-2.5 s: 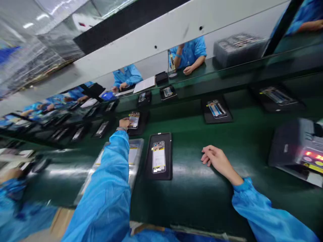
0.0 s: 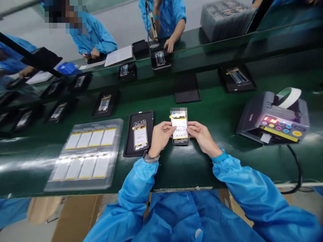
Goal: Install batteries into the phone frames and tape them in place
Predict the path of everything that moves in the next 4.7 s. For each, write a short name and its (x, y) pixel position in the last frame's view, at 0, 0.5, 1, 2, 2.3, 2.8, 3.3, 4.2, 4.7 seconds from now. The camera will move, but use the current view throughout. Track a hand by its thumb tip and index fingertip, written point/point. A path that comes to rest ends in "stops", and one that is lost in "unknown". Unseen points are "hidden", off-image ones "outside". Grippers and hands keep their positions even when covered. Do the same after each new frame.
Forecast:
white battery with yellow edges: (180, 128) (183, 132) (180, 136) (182, 138) (181, 139) (181, 139) (181, 139) (182, 132) (182, 133)
left hand: (178, 127)/(174, 125) (182, 129)/(178, 133) (181, 127)/(181, 131) (183, 128)/(182, 133) (182, 129)/(182, 133) (182, 128)/(182, 132) (182, 128)/(181, 134) (184, 132)/(182, 127) (184, 133)/(183, 127)
right hand: (185, 128)/(186, 124) (187, 126)/(188, 123) (184, 127)/(186, 130) (184, 128)/(188, 132) (183, 129)/(188, 134) (182, 129)/(187, 133) (183, 130)/(190, 135) (271, 139)/(269, 145) (267, 139)/(268, 142)

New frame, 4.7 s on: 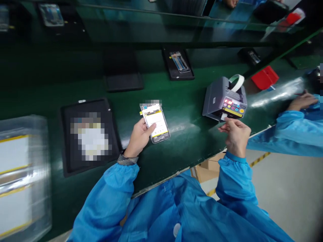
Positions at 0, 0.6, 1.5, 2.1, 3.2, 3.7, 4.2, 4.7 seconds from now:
phone frame: (155, 122) (153, 122) (152, 122) (152, 123) (151, 123) (152, 122) (136, 115) (78, 67)
phone frame: (180, 63) (180, 63) (180, 63) (180, 63) (180, 63) (180, 63) (180, 63) (156, 62)
white battery with yellow edges: (156, 124) (154, 124) (153, 125) (153, 125) (152, 125) (153, 124) (136, 116) (80, 73)
small white tape piece: (224, 117) (174, 132) (162, 132) (162, 133) (163, 132) (162, 133) (148, 126) hidden
left hand: (160, 124)/(155, 117) (159, 123)/(155, 117) (158, 123)/(155, 116) (158, 123)/(155, 116) (157, 123)/(155, 116) (157, 124)/(155, 117) (139, 116)/(136, 110) (88, 66)/(75, 63)
right hand: (225, 119)/(225, 121) (178, 133)/(179, 135) (164, 133)/(167, 135) (164, 133)/(167, 135) (165, 129)/(171, 127) (159, 129)/(163, 131) (142, 123)/(152, 122) (156, 70)/(162, 67)

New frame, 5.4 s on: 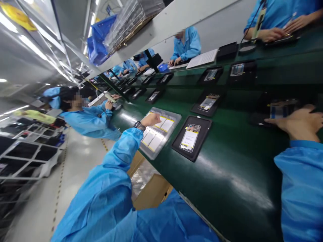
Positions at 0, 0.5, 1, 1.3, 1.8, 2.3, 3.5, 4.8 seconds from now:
phone frame: hidden hidden (288, 110) (246, 144) (239, 156) (245, 156) (238, 159) (238, 165)
white battery with yellow edges: (166, 124) (167, 126) (182, 125) (195, 125) (239, 157) (242, 157) (236, 163) (235, 169)
left hand: (162, 122)/(160, 122) (169, 127)/(166, 124) (172, 116)/(170, 115) (193, 123)/(192, 122) (233, 153)/(230, 149) (236, 157)/(228, 149) (241, 155)/(238, 155) (244, 161)/(240, 163)

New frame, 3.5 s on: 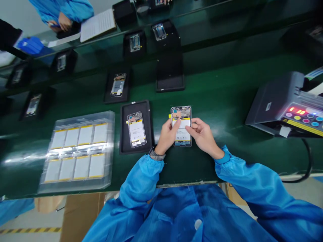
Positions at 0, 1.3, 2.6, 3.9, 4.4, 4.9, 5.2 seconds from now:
phone frame: (181, 126) (184, 131) (184, 131) (189, 131) (187, 130) stops
white battery with yellow edges: (182, 130) (184, 134) (184, 135) (189, 131) (187, 131) stops
small white tape piece: (285, 132) (285, 132) (285, 132) (285, 132) (283, 133) (192, 138) (192, 138)
left hand: (182, 120)/(181, 121) (186, 123)/(185, 126) (186, 124)/(185, 126) (191, 132)/(190, 123) (191, 130)/(191, 123) stops
right hand: (186, 127)/(187, 124) (186, 123)/(192, 130) (187, 125)/(189, 125) (288, 132)/(286, 137) (280, 139)/(281, 139) (192, 141)/(195, 143) (192, 141)/(196, 143)

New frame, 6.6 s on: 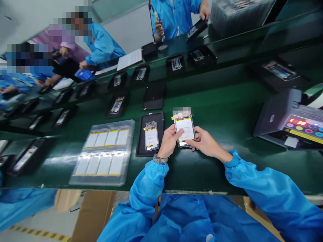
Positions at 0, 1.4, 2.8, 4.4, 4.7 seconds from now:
phone frame: (184, 128) (127, 101) stops
white battery with yellow edges: (185, 130) (127, 102) stops
white battery with yellow edges: hidden hidden (123, 137) (173, 128) (177, 131)
left hand: (186, 130)/(185, 124) (95, 132)/(91, 135) (118, 135)/(115, 133) (171, 126)/(173, 123) (174, 129)/(176, 127)
right hand: (185, 140)/(190, 136) (199, 124)/(201, 127) unknown

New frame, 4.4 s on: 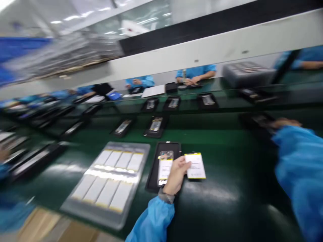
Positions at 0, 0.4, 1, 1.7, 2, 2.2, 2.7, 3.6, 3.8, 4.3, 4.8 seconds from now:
phone frame: hidden hidden hidden (200, 170) (199, 172) (199, 173) (202, 174) (207, 177) stops
white battery with yellow edges: (195, 166) (197, 170) (190, 163) (198, 174) (199, 175) (199, 175) (202, 176) (207, 182) stops
left hand: (194, 164)/(193, 160) (195, 167)/(194, 163) (187, 164)/(186, 157) (197, 172)/(191, 163) (196, 173)/(190, 167) (196, 172)/(188, 166) (202, 176)/(197, 174) (207, 177)/(200, 179) stops

